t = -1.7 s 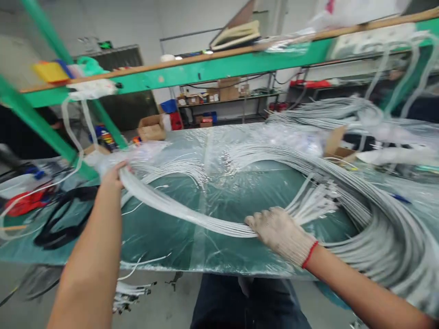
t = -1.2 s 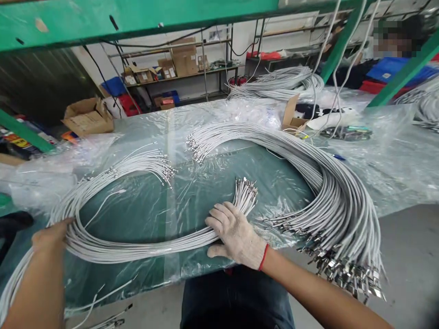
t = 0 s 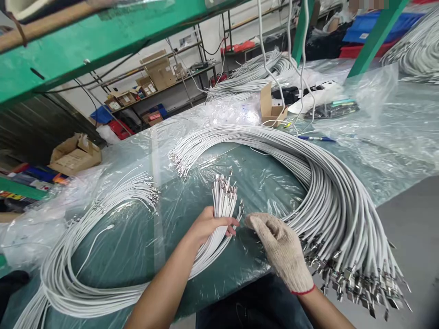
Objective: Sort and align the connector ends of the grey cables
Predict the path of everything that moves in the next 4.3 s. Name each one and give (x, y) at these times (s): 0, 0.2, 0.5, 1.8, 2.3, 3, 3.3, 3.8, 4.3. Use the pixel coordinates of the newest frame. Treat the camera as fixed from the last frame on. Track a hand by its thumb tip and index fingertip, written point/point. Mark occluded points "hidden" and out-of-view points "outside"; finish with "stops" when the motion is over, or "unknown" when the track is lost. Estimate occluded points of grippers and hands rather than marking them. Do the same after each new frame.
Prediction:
bundle of grey cables with metal connectors: (93, 304) (86, 303) (83, 302) (80, 306) stops
left hand: (236, 224)/(233, 220) (240, 229)/(234, 226) (241, 230)/(233, 227) (244, 233)/(238, 227) (239, 226)/(235, 221) (240, 227)/(234, 224) (241, 229)/(235, 227) (236, 223)/(233, 219) (237, 224)/(233, 219)
right hand: (253, 220)/(248, 219) (257, 204)/(252, 203) (246, 202)/(242, 204) (242, 200)/(240, 208) (242, 197)/(241, 204) (254, 194)/(250, 193) (242, 198)/(244, 210) (249, 196)/(253, 203) (248, 198)/(245, 198)

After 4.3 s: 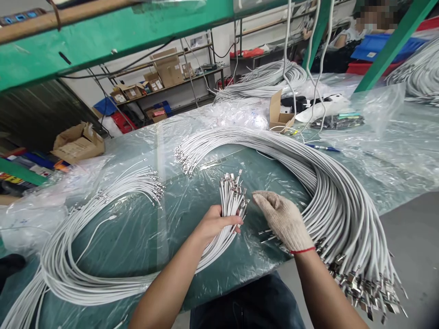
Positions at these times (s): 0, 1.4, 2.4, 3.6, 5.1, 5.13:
left hand: (245, 222)/(239, 218) (240, 218)/(234, 217) (241, 220)/(236, 217) (238, 217)/(236, 216) stops
right hand: (255, 199)/(251, 198) (250, 198)/(255, 209) (237, 200)/(245, 211) (244, 193)/(251, 208) (248, 187)/(252, 200) (250, 187)/(253, 200)

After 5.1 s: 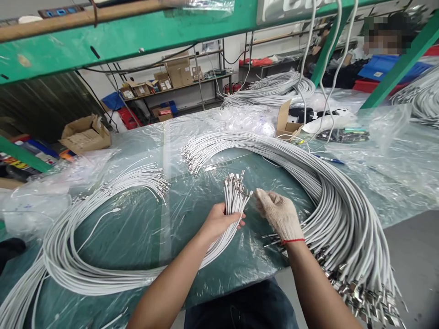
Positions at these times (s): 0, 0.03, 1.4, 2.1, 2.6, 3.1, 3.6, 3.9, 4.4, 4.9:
right hand: (255, 190)/(258, 204) (257, 190)/(259, 203) (256, 191)/(256, 203) (249, 195)/(245, 204) (248, 199)/(249, 210) (248, 200)/(253, 207) (249, 196)/(249, 209) (251, 194)/(248, 206) (251, 195)/(249, 199) (250, 193)/(243, 194)

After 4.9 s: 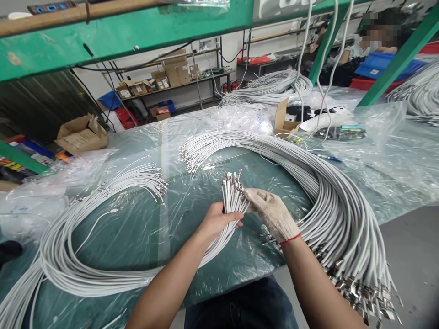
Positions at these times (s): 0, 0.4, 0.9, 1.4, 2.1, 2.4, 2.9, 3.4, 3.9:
right hand: (248, 192)/(241, 193) (250, 191)/(251, 188) (248, 196)/(246, 208) (255, 190)/(253, 190) (252, 189)/(245, 202) (245, 196)/(248, 210) unknown

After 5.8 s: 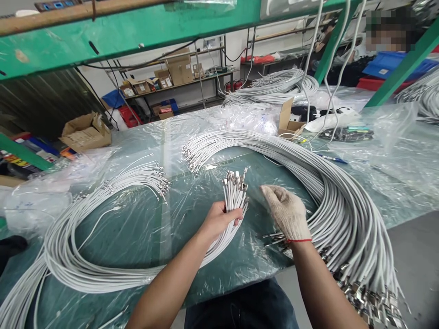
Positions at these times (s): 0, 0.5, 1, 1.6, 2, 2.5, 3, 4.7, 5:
right hand: (261, 189)/(259, 193) (254, 190)/(248, 196) (249, 191)/(246, 191) (244, 197)/(243, 204) (249, 195)/(245, 203) (260, 184)/(250, 195) unknown

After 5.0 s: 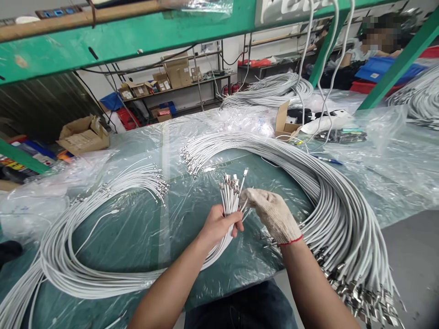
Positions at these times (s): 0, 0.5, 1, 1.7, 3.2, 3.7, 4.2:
left hand: (245, 214)/(240, 226) (241, 210)/(239, 213) (245, 214)/(240, 217) (245, 212)/(240, 216) (246, 214)/(244, 220) (245, 212)/(243, 219) (236, 203)/(237, 207)
right hand: (246, 193)/(244, 204) (239, 199)/(238, 203) (248, 198)/(251, 212) (243, 196)/(243, 198) (258, 175)/(254, 190) (249, 187)/(249, 199) (248, 196)/(259, 213)

